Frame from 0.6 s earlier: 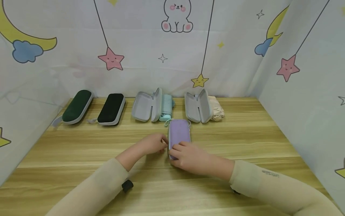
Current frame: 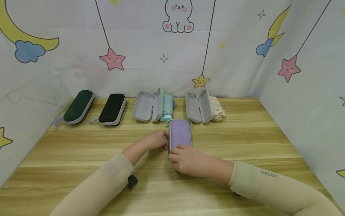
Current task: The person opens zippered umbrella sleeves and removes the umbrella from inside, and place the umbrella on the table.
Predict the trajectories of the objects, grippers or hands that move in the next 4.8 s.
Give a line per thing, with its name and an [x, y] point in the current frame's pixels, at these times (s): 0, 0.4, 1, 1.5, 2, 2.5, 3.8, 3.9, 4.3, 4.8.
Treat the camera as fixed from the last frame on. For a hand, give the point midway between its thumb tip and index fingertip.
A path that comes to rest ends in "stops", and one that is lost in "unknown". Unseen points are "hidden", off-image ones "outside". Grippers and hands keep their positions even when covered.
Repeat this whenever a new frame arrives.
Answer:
lavender zippered umbrella case: [181, 140] [181, 140] [182, 140] [181, 140] [179, 141] [179, 142] [177, 147] stops
right hand: [172, 163] [172, 166] [178, 166] [180, 165] [189, 163] [195, 157] [201, 135] [201, 136] [192, 150] [191, 152]

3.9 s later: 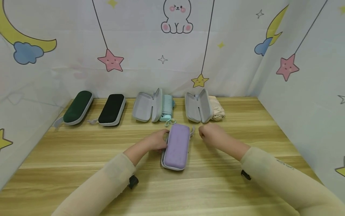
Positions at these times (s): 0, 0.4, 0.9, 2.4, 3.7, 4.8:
lavender zippered umbrella case: [177, 148] [177, 147] [178, 147] [178, 146] [179, 146] [190, 146]
folded lavender umbrella: hidden hidden hidden hidden [169, 155] [181, 147]
left hand: [164, 138] [164, 139] [164, 139] [164, 140] [165, 144] [169, 151]
right hand: [200, 136] [192, 150] [191, 152] [190, 138] [171, 164] [177, 152]

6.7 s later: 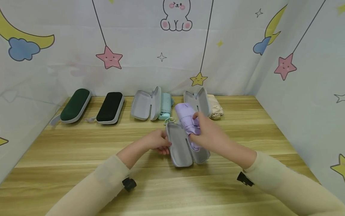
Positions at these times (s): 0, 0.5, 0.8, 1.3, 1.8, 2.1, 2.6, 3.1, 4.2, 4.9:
lavender zippered umbrella case: [187, 145] [185, 144] [185, 144] [189, 145] [192, 144] [198, 145] [212, 144] [224, 142] [232, 140] [238, 139]
folded lavender umbrella: [189, 125] [209, 127] [209, 136] [208, 140] [210, 141] [215, 142] [228, 141] [240, 140] [248, 137] [256, 134]
left hand: [167, 144] [164, 145] [165, 144] [169, 144] [173, 145] [179, 145] [195, 144] [208, 142] [218, 140] [221, 140]
right hand: [189, 126] [207, 128] [208, 135] [204, 141] [207, 144] [212, 145] [226, 146] [238, 145] [243, 141] [251, 147]

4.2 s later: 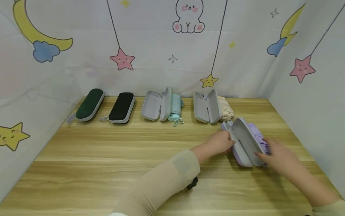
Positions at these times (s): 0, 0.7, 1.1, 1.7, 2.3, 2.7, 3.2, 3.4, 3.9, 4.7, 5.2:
lavender zippered umbrella case: [243, 143] [249, 143] [254, 143] [261, 137] [257, 123] [254, 117] [254, 111] [253, 110] stops
folded lavender umbrella: [260, 142] [268, 139] [273, 138] [280, 133] [274, 121] [271, 116] [271, 111] [271, 109] [270, 107] [271, 109] [272, 111]
left hand: [228, 143] [232, 144] [234, 144] [223, 140] [216, 133] [211, 132] [192, 131] [184, 131] [167, 133] [141, 127] [115, 118]
right hand: [254, 145] [263, 152] [269, 154] [275, 148] [267, 135] [264, 129] [263, 123] [263, 121] [262, 119] [247, 107] [224, 117]

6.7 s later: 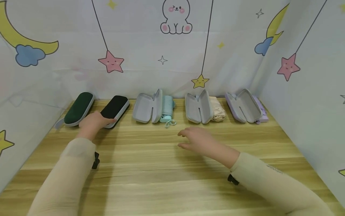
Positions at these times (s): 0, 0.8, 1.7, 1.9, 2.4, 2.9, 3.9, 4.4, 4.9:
black zippered umbrella case: [114, 111] [108, 121] [111, 132] [113, 135] [122, 141] [139, 143] [167, 143] [176, 142] [185, 142]
left hand: [106, 118] [98, 126] [98, 137] [101, 140] [111, 145] [127, 148] [155, 146] [164, 144] [172, 144]
right hand: [176, 140] [160, 138] [155, 138] [156, 138] [157, 137] [156, 138] [168, 140] [177, 140] [185, 139]

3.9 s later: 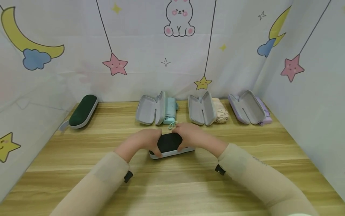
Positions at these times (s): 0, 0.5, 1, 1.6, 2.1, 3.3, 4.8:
black zippered umbrella case: [171, 145] [180, 144] [189, 143] [192, 143] [192, 143] [193, 144] [196, 146]
left hand: [158, 147] [168, 146] [176, 146] [179, 138] [168, 134] [163, 140] [169, 138]
right hand: [172, 141] [181, 142] [189, 141] [191, 140] [192, 140] [194, 142] [194, 144]

